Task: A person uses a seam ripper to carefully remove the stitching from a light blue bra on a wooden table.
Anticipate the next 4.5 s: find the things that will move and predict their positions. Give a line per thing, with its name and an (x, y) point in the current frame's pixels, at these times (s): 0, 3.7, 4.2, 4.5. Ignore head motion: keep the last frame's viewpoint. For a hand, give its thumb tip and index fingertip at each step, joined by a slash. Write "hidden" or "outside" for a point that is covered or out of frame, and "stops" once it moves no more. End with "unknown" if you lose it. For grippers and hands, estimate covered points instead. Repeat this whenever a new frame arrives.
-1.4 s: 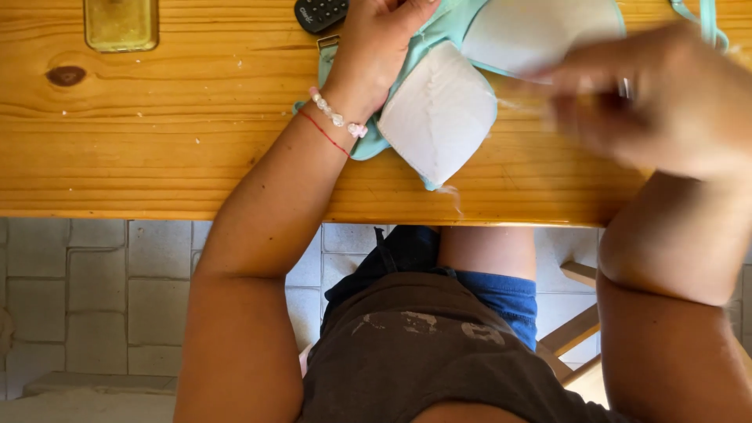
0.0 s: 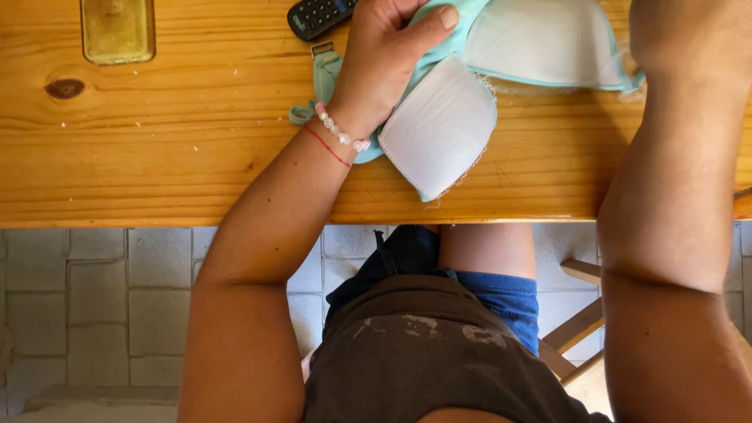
light blue bra: (468, 65) (453, 69) (457, 74) (461, 80)
left hand: (454, 12)/(402, 37) (446, 25)/(429, 19) (451, 8)/(454, 5) (448, 9)/(456, 18)
right hand: (625, 4)/(632, 18) (606, 41)/(656, 45) (506, 42)/(567, 40) (488, 34)/(502, 21)

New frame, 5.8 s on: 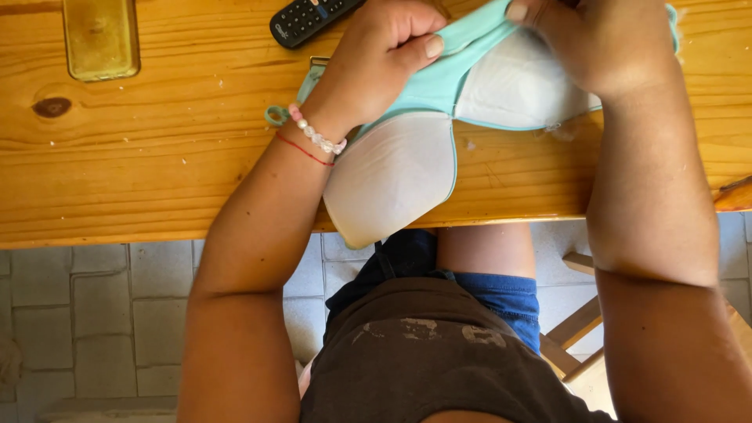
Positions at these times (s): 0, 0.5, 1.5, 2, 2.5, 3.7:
small metal seam ripper: (537, 14) (555, 16) (541, 20) (537, 8) hidden (513, 50)
left hand: (441, 43)/(423, 62) (438, 26)/(398, 51) (452, 23)/(413, 58) (449, 18)/(405, 54) (446, 21)/(406, 55) (464, 45)/(429, 37)
right hand: (519, 8)/(557, 17) (476, 19)/(493, 37) (485, 26)/(488, 39) (507, 15)/(545, 23) (506, 17)/(516, 20) (465, 34)/(487, 56)

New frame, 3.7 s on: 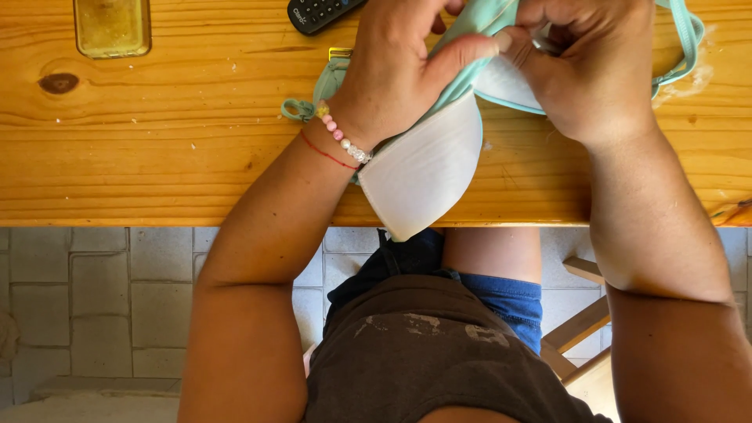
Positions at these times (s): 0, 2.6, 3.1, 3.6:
light blue bra: (468, 89) (544, 22) (547, 37) (552, 56)
left hand: (496, 37)/(458, 26) (166, 53)/(180, 67) unknown
right hand: (492, 26)/(515, 50) (620, 39)/(647, 50) unknown

